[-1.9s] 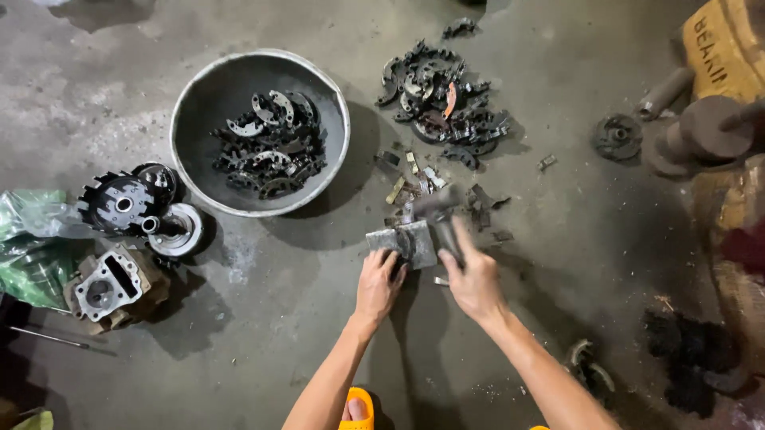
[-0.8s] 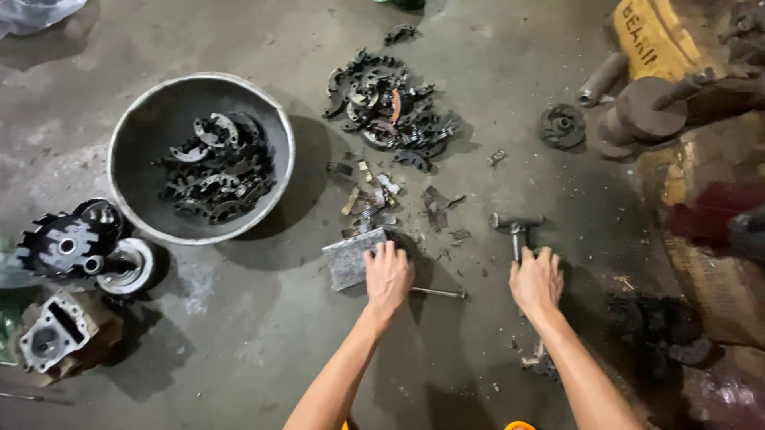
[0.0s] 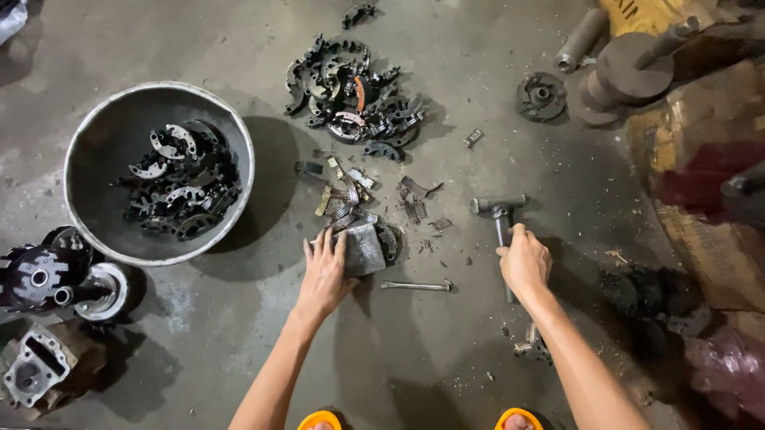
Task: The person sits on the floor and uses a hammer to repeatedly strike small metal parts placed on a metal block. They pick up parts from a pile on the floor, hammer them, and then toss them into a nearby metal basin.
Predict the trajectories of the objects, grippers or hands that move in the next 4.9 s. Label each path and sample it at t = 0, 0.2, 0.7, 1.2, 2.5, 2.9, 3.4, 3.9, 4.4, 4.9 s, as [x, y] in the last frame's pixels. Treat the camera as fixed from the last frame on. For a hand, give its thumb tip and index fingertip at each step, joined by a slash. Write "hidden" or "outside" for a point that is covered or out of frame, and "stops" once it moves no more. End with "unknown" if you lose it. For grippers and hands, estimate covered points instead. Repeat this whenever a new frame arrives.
steel hammer: [504, 236] [504, 234] [500, 233] [498, 246] [444, 239] [436, 237] [476, 234] [496, 248] stops
steel chisel: [416, 285] [426, 284] [383, 212] [386, 218] [390, 227] [391, 235] [338, 223] [312, 244] [321, 264] [339, 235]
gray metal block: [356, 252] [334, 254] stops
left hand: [355, 276]/[346, 231] [410, 288]/[417, 272] [394, 230]/[398, 215] [398, 225]/[395, 221] [392, 238]/[399, 226] [387, 244]/[396, 236] [348, 222]/[348, 222] [310, 237]/[315, 234] [318, 254]/[320, 251] [352, 232]/[351, 229]
right hand: [501, 250]/[512, 238] [500, 250]/[511, 237] [496, 250]/[509, 234] [475, 250]/[481, 253] [442, 259]/[443, 223] [436, 256]/[433, 216] [470, 252]/[479, 220] [391, 249]/[396, 253] [393, 246]/[401, 237] [402, 240]/[410, 222]

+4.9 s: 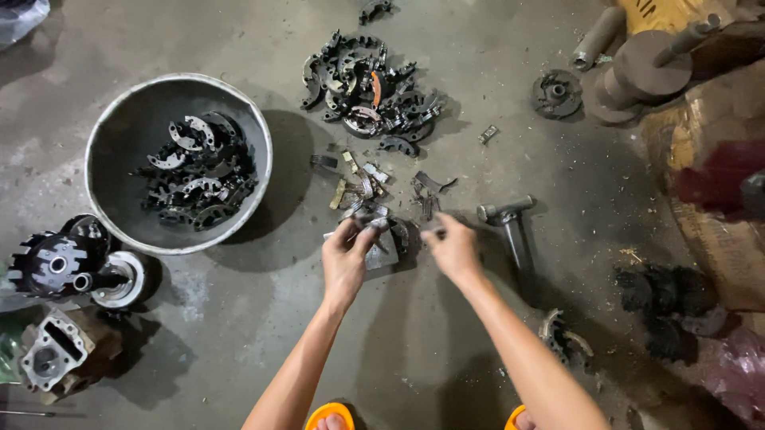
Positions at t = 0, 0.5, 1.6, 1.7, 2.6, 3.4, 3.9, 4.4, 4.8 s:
steel hammer: [518, 242] [514, 237] [465, 243] [453, 245] [496, 231] [504, 235] [504, 235] [504, 229] [498, 236]
steel chisel: [362, 229] [402, 208] [406, 223] [403, 228] [364, 216] [338, 237] [378, 227] [412, 227] [422, 226]
left hand: [375, 227]/[374, 223] [407, 218]/[409, 209] [413, 228]/[416, 220] [408, 231]/[413, 227] [377, 218]/[380, 223] [349, 237]/[352, 243] [397, 234]/[393, 226] [421, 232]/[421, 228] [425, 233]/[427, 231]
right hand: [423, 237]/[431, 219] [506, 251]/[521, 233] [454, 247]/[453, 222] [446, 253]/[445, 217] [488, 242]/[495, 213] [414, 229]/[411, 222] [440, 241]/[437, 225] [498, 241]/[508, 224] [491, 247]/[491, 231]

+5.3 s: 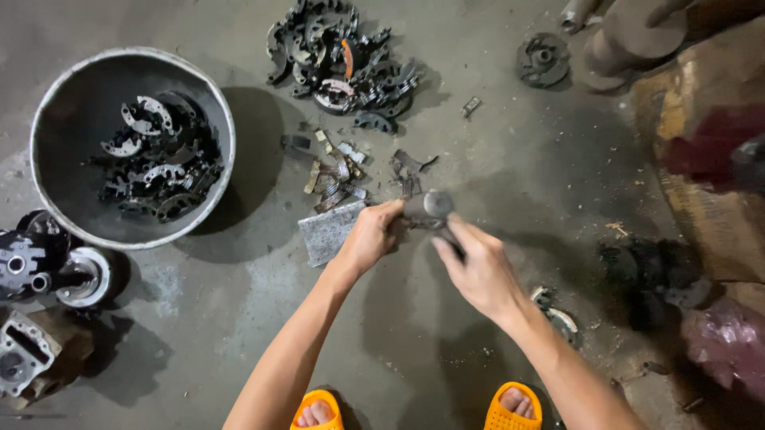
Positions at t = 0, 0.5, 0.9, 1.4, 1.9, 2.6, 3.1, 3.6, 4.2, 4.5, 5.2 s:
steel hammer: [447, 235] [444, 236] [453, 237] [450, 235] [438, 213] [463, 215] [485, 227] stops
steel chisel: [394, 221] [385, 211] [368, 196] [383, 200] [386, 210] [356, 197] [376, 271] [376, 271] [376, 271] [376, 271] [399, 243]
curved dark clutch shoe: [383, 228] [383, 228] [383, 228] [383, 228] [383, 228] [383, 228] [375, 220] [373, 211] [377, 221] stops
left hand: [397, 228]/[402, 227] [391, 218]/[393, 217] [387, 202]/[383, 197] [388, 208]/[391, 202] [390, 212]/[395, 209] [375, 214]/[373, 203] [378, 243]/[371, 233] [374, 223]/[371, 216] [371, 213]/[374, 206] [377, 217]/[381, 213] [407, 252]/[405, 234]
right hand: [447, 239]/[448, 229] [435, 241]/[435, 210] [445, 244]/[449, 222] [443, 241]/[447, 220] [430, 215]/[431, 199] [449, 224]/[455, 191] [476, 234]/[486, 215] [471, 229]/[487, 217] [475, 231]/[486, 220] [475, 230]/[487, 218] [481, 238]/[488, 217]

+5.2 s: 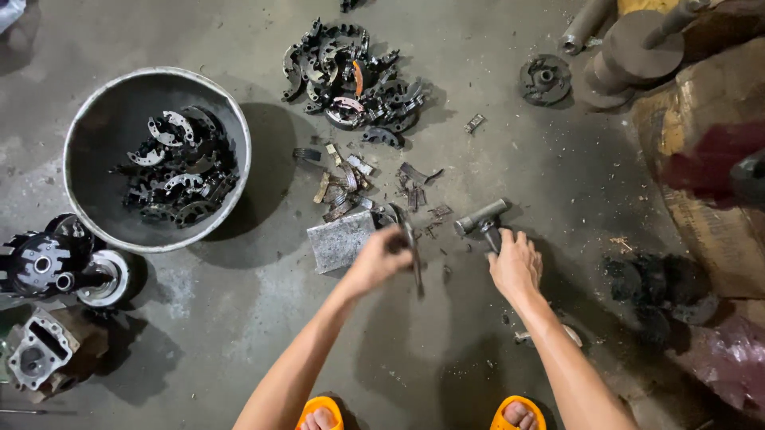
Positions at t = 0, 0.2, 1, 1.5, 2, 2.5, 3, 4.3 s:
steel hammer: [495, 241] [499, 243] [498, 245] [488, 237] [467, 244] [490, 247] [494, 248] [500, 241]
steel chisel: [412, 253] [393, 207] [417, 217] [421, 219] [398, 221] [416, 290] stops
left hand: [419, 263]/[418, 246] [407, 217]/[404, 202] [413, 233]/[427, 216] [411, 232]/[427, 218] [402, 231]/[410, 222] [407, 254]/[412, 251] [386, 238]/[395, 233] [98, 214]/[84, 199]
right hand: [493, 256]/[501, 236] [492, 252]/[500, 240] [484, 248]/[482, 255] [480, 244]/[482, 218] [458, 253]/[461, 226] [484, 258]/[494, 230] [488, 260]/[502, 243] [490, 247]/[508, 244]

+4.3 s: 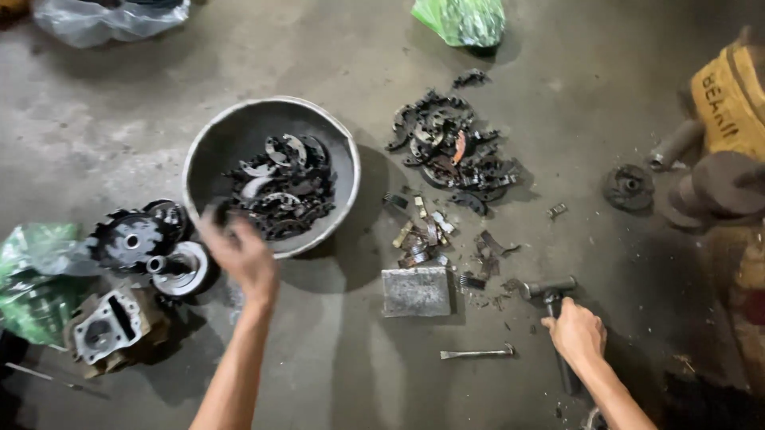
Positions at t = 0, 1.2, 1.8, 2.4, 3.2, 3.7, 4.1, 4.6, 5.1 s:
steel hammer: [558, 318] [555, 318] [521, 315] [459, 312] [480, 312] [460, 299] [487, 312] [458, 307] [516, 291]
curved dark clutch shoe: hidden [408, 271] [418, 296] [420, 299] [420, 288] [419, 291] [417, 288] stops
left hand: [245, 215]/[236, 200] [413, 292]/[417, 273] [427, 307]/[415, 291] stops
right hand: [547, 321]/[566, 323] [546, 325]/[561, 314] [506, 330]/[523, 329] [451, 325]/[461, 318] [462, 312]/[465, 309] [451, 305]/[459, 311] [464, 317]/[468, 311] [448, 318]/[456, 323] [495, 310]/[511, 318]

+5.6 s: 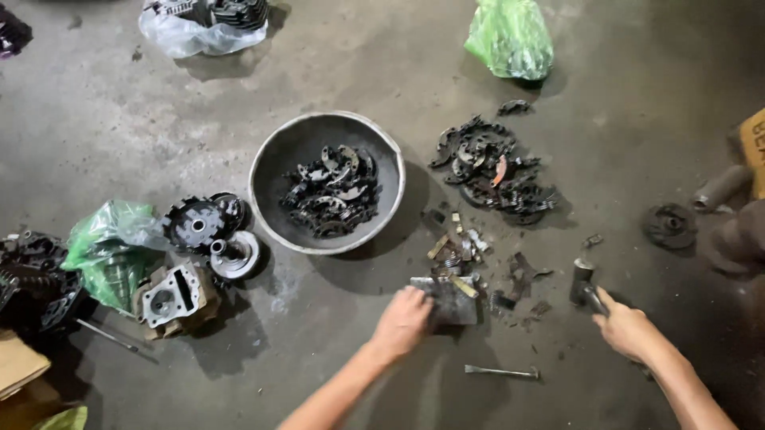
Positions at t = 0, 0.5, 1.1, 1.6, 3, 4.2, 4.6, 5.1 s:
steel hammer: [595, 301] [595, 297] [592, 305] [587, 301] [527, 296] [646, 314] [627, 289] [619, 291]
curved dark clutch shoe: hidden hidden [456, 153] [453, 291] [447, 288] hidden hidden hidden
left hand: [426, 310]/[424, 306] [394, 220]/[392, 199] [467, 159]/[448, 166] [452, 293]/[451, 279] [450, 311]/[446, 289] [371, 241]/[380, 225] [447, 227]/[457, 207] [467, 230]/[458, 223]
right hand: [599, 318]/[601, 292] [596, 308]/[593, 283] [600, 325]/[591, 295] [594, 317]/[588, 289] [505, 320]/[526, 290] [631, 321]/[644, 300] [627, 302]/[626, 279] [624, 308]/[624, 286]

